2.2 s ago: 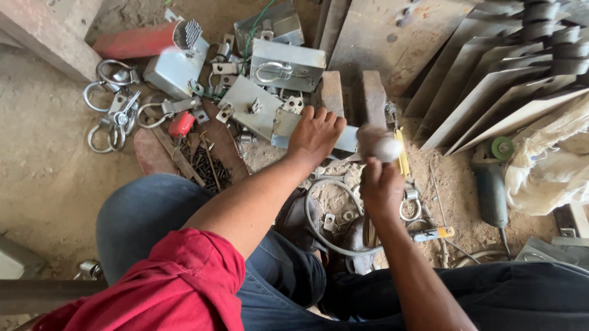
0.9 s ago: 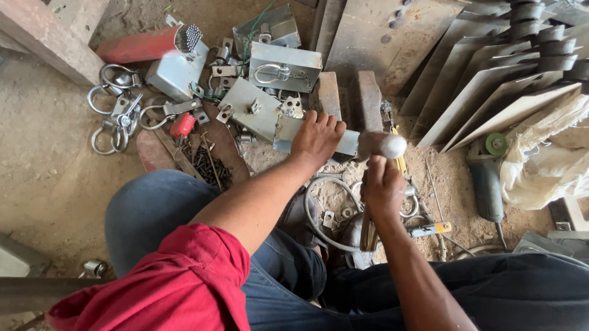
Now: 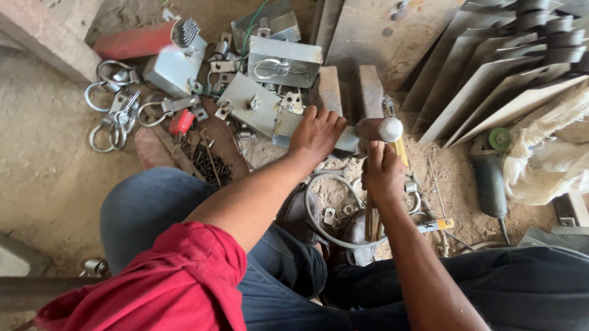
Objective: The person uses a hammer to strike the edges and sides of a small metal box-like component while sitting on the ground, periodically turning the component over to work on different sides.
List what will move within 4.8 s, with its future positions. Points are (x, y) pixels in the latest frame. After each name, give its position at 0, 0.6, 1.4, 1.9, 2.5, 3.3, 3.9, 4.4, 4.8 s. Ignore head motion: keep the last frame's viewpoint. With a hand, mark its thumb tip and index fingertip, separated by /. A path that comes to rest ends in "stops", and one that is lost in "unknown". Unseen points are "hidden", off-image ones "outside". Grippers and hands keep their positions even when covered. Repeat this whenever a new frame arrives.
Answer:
small galvanized metal box: (316, 134) (317, 134) (323, 147) (354, 132) (333, 133) (317, 133) (322, 136) stops
hammer with wooden handle: (376, 154) (379, 152) (380, 159) (390, 169) (393, 158) (394, 150) (385, 153) stops
left hand: (328, 132)/(334, 119) (329, 132)/(336, 118) (325, 121)/(338, 125) (358, 159)/(358, 137) (349, 131)/(344, 125) (341, 129)/(335, 123) (344, 134)/(339, 124) stops
right hand: (375, 141)/(370, 157) (378, 138)/(378, 145) (361, 149)/(366, 152) (381, 145)/(381, 155) (399, 141)/(377, 154) (410, 139)/(385, 152) (389, 140)/(377, 154) (395, 143)/(380, 146) (385, 140)/(377, 143)

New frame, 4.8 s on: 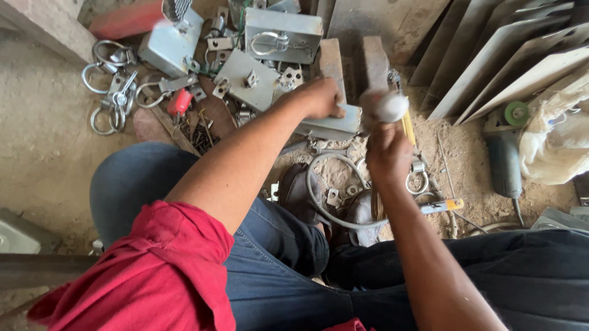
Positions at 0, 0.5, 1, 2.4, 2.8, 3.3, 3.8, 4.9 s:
small galvanized metal box: (319, 120) (321, 115) (319, 118) (443, 1) (496, 13) (565, 46) (535, 56) (433, 50)
hammer with wooden handle: (381, 134) (378, 133) (384, 126) (392, 137) (382, 138) (370, 149) (370, 149) (370, 140)
left hand: (341, 117)/(336, 107) (340, 112)/(336, 102) (340, 116)/(333, 103) (444, 6)/outside (501, 14)/outside (575, 48)/outside (534, 55)/(538, 18) (450, 41)/(441, 31)
right hand: (382, 120)/(376, 124) (380, 119)/(368, 141) (394, 113)/(372, 130) (416, 119)/(379, 142) (395, 121)/(368, 146) (367, 126)/(362, 147) (367, 124)/(363, 147) (368, 116)/(370, 133)

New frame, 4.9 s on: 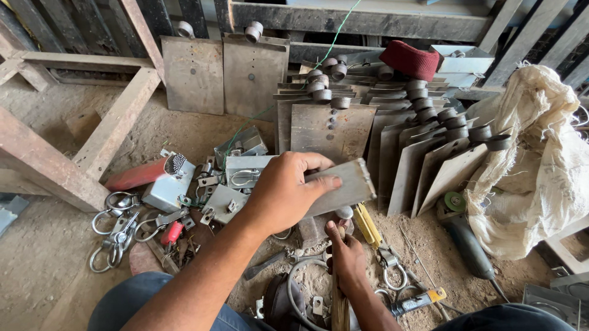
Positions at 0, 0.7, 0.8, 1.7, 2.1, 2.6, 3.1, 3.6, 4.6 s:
small galvanized metal box: (331, 188) (316, 206) (314, 207) (306, 225) (283, 208) (280, 219) (283, 222) (282, 223) (273, 217)
hammer with wooden handle: (339, 245) (338, 242) (336, 240) (339, 241) (348, 235) (341, 227) (340, 235) (338, 244) (324, 241)
left hand: (336, 184)/(335, 177) (309, 186)/(300, 178) (308, 186)/(305, 176) (302, 212)/(310, 204) (280, 196)/(287, 192) (295, 209)/(293, 206) (298, 213)/(295, 208) (297, 214)/(296, 208) (275, 231)/(292, 194)
right hand: (330, 225)/(339, 238) (331, 225)/(326, 228) (326, 226)/(326, 236) (346, 215)/(327, 243) (355, 216)/(340, 228) (355, 213)/(335, 216) (348, 210)/(335, 221) (342, 225)/(333, 236) (317, 226)/(326, 227)

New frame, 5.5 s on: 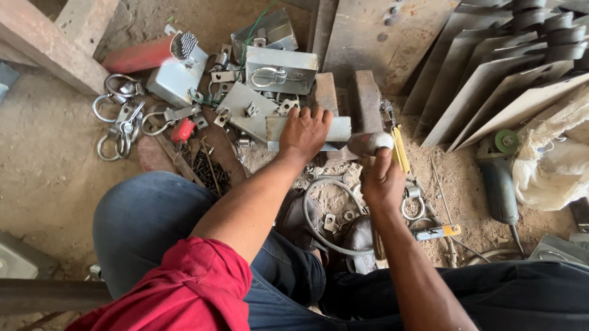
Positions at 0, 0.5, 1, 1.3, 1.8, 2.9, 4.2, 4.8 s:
small galvanized metal box: (308, 132) (310, 133) (311, 137) (312, 136) (313, 140) (314, 145) stops
hammer with wooden handle: (374, 171) (383, 166) (377, 170) (378, 166) (371, 173) (371, 170) (373, 160) (373, 158)
left hand: (317, 123)/(319, 118) (319, 125)/(321, 117) (320, 129)/(324, 122) (321, 129)/(325, 122) (323, 133)/(328, 125) (322, 141)/(326, 130) (312, 154)/(322, 133) (320, 150)/(326, 132)
right hand: (386, 149)/(368, 164) (400, 147)/(375, 167) (388, 150)/(370, 165) (393, 152)/(375, 159) (384, 152)/(369, 165) (384, 152)/(367, 163) (388, 147)/(372, 154) (386, 142)/(372, 155)

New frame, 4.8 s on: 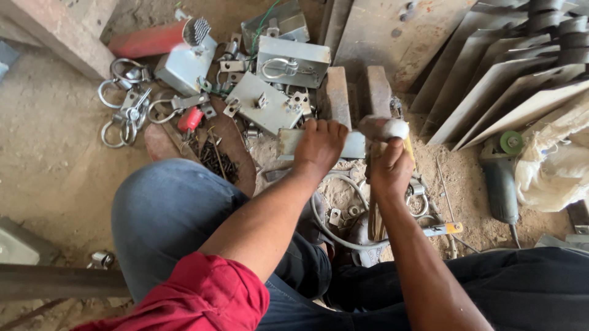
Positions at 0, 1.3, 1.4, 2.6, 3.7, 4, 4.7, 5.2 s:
small galvanized metal box: (321, 144) (332, 164) (335, 162) (321, 138) (320, 136) (321, 138) (327, 139) (322, 140)
hammer with wooden handle: (380, 155) (387, 166) (389, 165) (416, 152) (380, 159) (384, 158) (395, 151) (383, 151)
left hand: (327, 146)/(333, 128) (327, 138)/(354, 135) (340, 138)/(362, 127) (340, 131)/(337, 120) (343, 131)/(341, 124) (344, 132)/(340, 126) (349, 135)/(341, 129) (343, 135)/(340, 129)
right hand: (394, 140)/(379, 153) (371, 158)/(372, 155) (373, 156)/(375, 156) (450, 150)/(403, 137) (388, 140)/(378, 155) (390, 142)/(377, 153) (401, 134)/(389, 150) (387, 131)/(382, 148)

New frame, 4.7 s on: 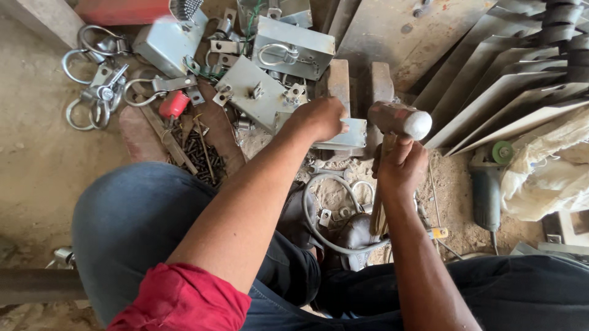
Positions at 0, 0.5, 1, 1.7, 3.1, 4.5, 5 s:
small galvanized metal box: (321, 131) (316, 133) (316, 133) (317, 131) (349, 93) (346, 94) (352, 93)
hammer with wooden handle: (390, 149) (378, 148) (381, 146) (380, 143) (414, 143) (396, 141) (430, 132)
left hand: (344, 130)/(336, 122) (339, 129)/(335, 122) (342, 127)/(336, 124) (340, 129)/(338, 122) (358, 121)/(340, 125) stops
right hand: (399, 132)/(384, 147) (385, 128)/(377, 144) (386, 126)/(376, 142) (384, 119)/(368, 143) (462, 126)/(400, 134) (447, 127)/(386, 131) (473, 125)/(429, 111)

